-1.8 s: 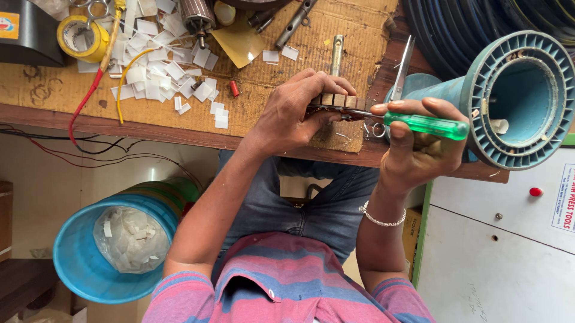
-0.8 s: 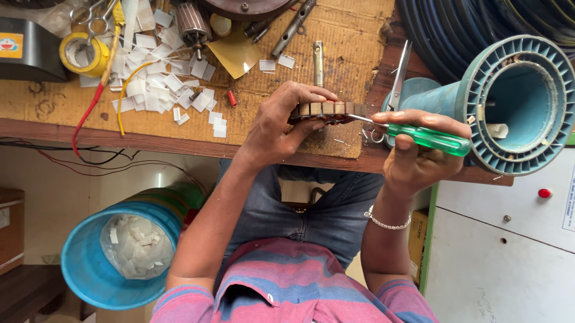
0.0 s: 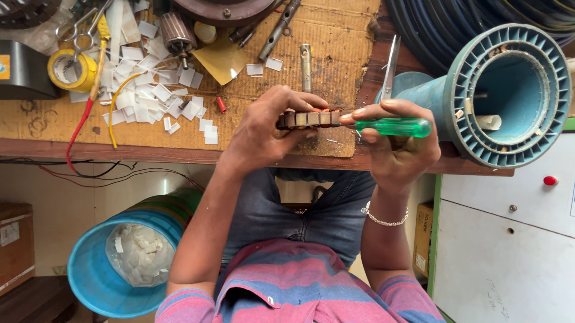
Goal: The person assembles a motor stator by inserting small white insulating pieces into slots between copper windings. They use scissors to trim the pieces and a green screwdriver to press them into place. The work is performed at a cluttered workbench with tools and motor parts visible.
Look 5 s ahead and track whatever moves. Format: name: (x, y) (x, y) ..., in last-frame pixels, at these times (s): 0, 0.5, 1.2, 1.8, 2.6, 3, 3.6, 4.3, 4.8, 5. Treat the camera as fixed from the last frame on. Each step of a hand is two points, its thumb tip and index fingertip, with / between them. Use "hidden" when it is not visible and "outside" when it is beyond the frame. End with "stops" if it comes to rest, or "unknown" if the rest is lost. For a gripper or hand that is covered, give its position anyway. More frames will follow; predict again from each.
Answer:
copper-wound motor stator with shaft: (312, 118) (314, 110) (309, 120) (317, 126) (321, 135) (323, 128) (303, 92) (279, 100) stops
green-handled screwdriver: (382, 127) (368, 138) (364, 79) (331, 116) stops
steel scissors: (386, 87) (386, 87) (386, 87) (386, 87) (386, 87) (386, 87) (386, 87) (352, 130) (388, 180) (356, 194)
small white insulating piece: (211, 140) (211, 140) (211, 140) (211, 140) (211, 140) (211, 140) (211, 140) (211, 140) (215, 164) (257, 168)
left hand: (318, 132)/(311, 111) (309, 124)/(328, 96) (306, 127)/(320, 104) (307, 135)/(325, 114) (315, 144)/(333, 123) (316, 134)/(332, 113) (302, 94)/(296, 69) (230, 168)/(209, 137) (218, 165)/(213, 157) (253, 168)/(253, 160)
right hand: (368, 128)/(389, 100) (347, 128)/(370, 117) (359, 87)/(374, 65) (335, 139)/(333, 107) (333, 147)/(339, 113) (330, 144)/(325, 97) (382, 137)/(385, 133) (380, 163)/(392, 140) (378, 201)/(396, 174) (318, 211)/(319, 197)

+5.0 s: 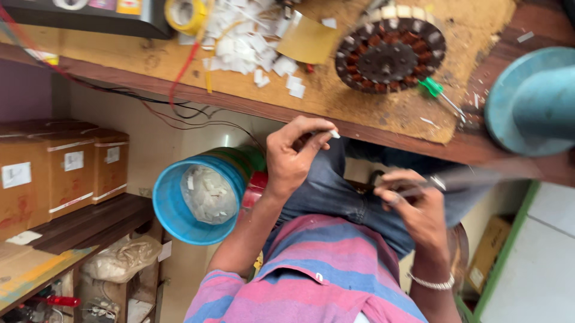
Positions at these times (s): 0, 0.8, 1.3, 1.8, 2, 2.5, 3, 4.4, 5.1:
steel scissors: (442, 182) (376, 178) (372, 175) (369, 176) (397, 164) (480, 85) stops
small white insulating piece: (334, 134) (377, 148) (373, 147) (374, 147) (378, 131) (386, 144) (387, 145) (397, 146) (398, 148)
left hand: (328, 134)/(330, 126) (371, 144)/(372, 140) (371, 142)/(370, 141) (375, 138)/(374, 140) (370, 128)/(376, 122) (375, 141)/(381, 138) (382, 144)/(385, 138) (390, 147)/(394, 139) (387, 152)/(390, 142)
right hand: (383, 193)/(386, 179) (358, 229)/(350, 192) (358, 226)/(349, 197) (351, 222)/(345, 201) (372, 204)/(374, 176) (481, 122)/(485, 97) (388, 149)/(393, 139) (398, 147)/(402, 137) (392, 146)/(402, 144)

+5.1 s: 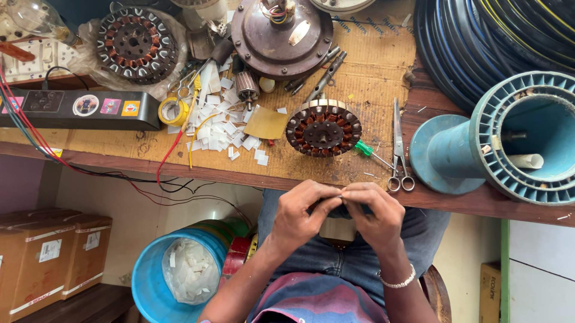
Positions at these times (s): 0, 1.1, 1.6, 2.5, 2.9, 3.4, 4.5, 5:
copper-wound motor stator with shaft: (323, 129) (323, 129) (323, 129) (323, 129) (323, 129) (323, 125) (336, 158) (337, 163)
small white insulating piece: (341, 195) hidden hidden hidden (335, 210) (391, 198) (381, 194) (351, 186)
left hand: (336, 199)/(336, 191) (322, 204)/(320, 202) (320, 206)/(318, 201) (325, 229)/(318, 224) (332, 208)/(329, 198) (320, 118)/(307, 82) (336, 167)/(335, 143) (338, 173)/(336, 149)
right hand: (342, 195)/(347, 192) (323, 200)/(330, 197) (323, 208)/(325, 199) (330, 223)/(327, 223) (343, 207)/(340, 208) (395, 202)/(392, 202) (384, 193)/(391, 189) (355, 181)/(362, 183)

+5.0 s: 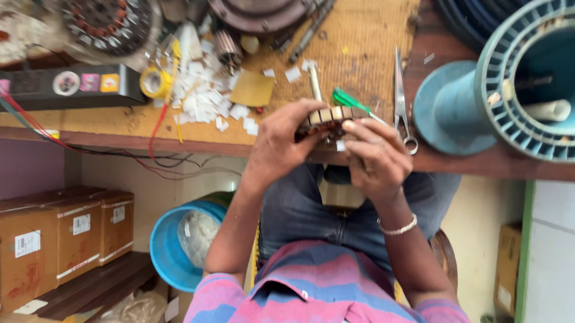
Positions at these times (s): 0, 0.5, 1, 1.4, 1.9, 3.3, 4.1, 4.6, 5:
copper-wound motor stator with shaft: (327, 121) (331, 118) (324, 118) (323, 119) (329, 115) (334, 125) (338, 123) (340, 122) (334, 122)
small white insulating piece: (341, 145) (339, 137) (328, 134) (327, 140) (345, 119) (334, 131) (332, 128) hidden hidden
right hand: (346, 139)/(352, 141) (344, 132)/(350, 133) (336, 134)/(339, 130) (336, 134)/(336, 135) (348, 117)/(359, 118) (341, 130)/(345, 124) (353, 141)/(333, 123) (350, 141)/(334, 125) (347, 146)/(327, 125)

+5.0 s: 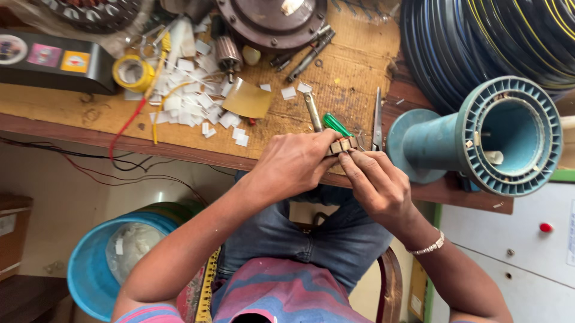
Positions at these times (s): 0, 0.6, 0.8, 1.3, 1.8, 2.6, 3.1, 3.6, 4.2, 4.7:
copper-wound motor stator with shaft: (332, 148) (336, 141) (342, 144) (343, 147) (344, 154) (346, 147) (341, 154) (329, 155) (326, 158) (330, 153)
left hand: (338, 159)/(334, 139) (336, 156)/(339, 133) (340, 156)/(350, 134) (336, 163)/(349, 137) (315, 167)/(341, 139) (346, 162)/(341, 131) (341, 164)/(336, 139) (337, 171)/(331, 152) (335, 173)/(328, 153) (338, 171)/(327, 146)
right hand: (354, 173)/(344, 152) (359, 175)/(352, 151) (365, 174)/(357, 151) (364, 175)/(362, 154) (361, 170)/(376, 129) (352, 163)/(361, 130) (347, 168)/(354, 136) (339, 172)/(345, 143) (340, 168)/(345, 144) (341, 161)/(347, 135)

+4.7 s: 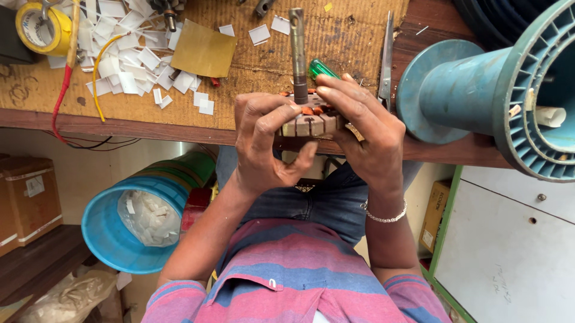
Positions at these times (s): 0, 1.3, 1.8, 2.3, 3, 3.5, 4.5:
copper-wound motor stator with shaft: (304, 116) (306, 103) (307, 103) (331, 103) (325, 113) (288, 84) (290, 90)
small white insulating piece: hidden hidden hidden hidden hidden (361, 144) (301, 120)
left hand: (318, 138)/(295, 109) (322, 129)/(295, 94) (323, 118)/(297, 96) (326, 128)/(330, 100) (326, 142)/(330, 127) (288, 100)/(265, 76) (277, 111)/(277, 72)
right hand: (323, 123)/(325, 87) (336, 108)/(326, 79) (335, 113)/(325, 84) (379, 117)/(369, 114) (363, 134)/(349, 127) (370, 142)/(368, 143) (307, 116)/(308, 116)

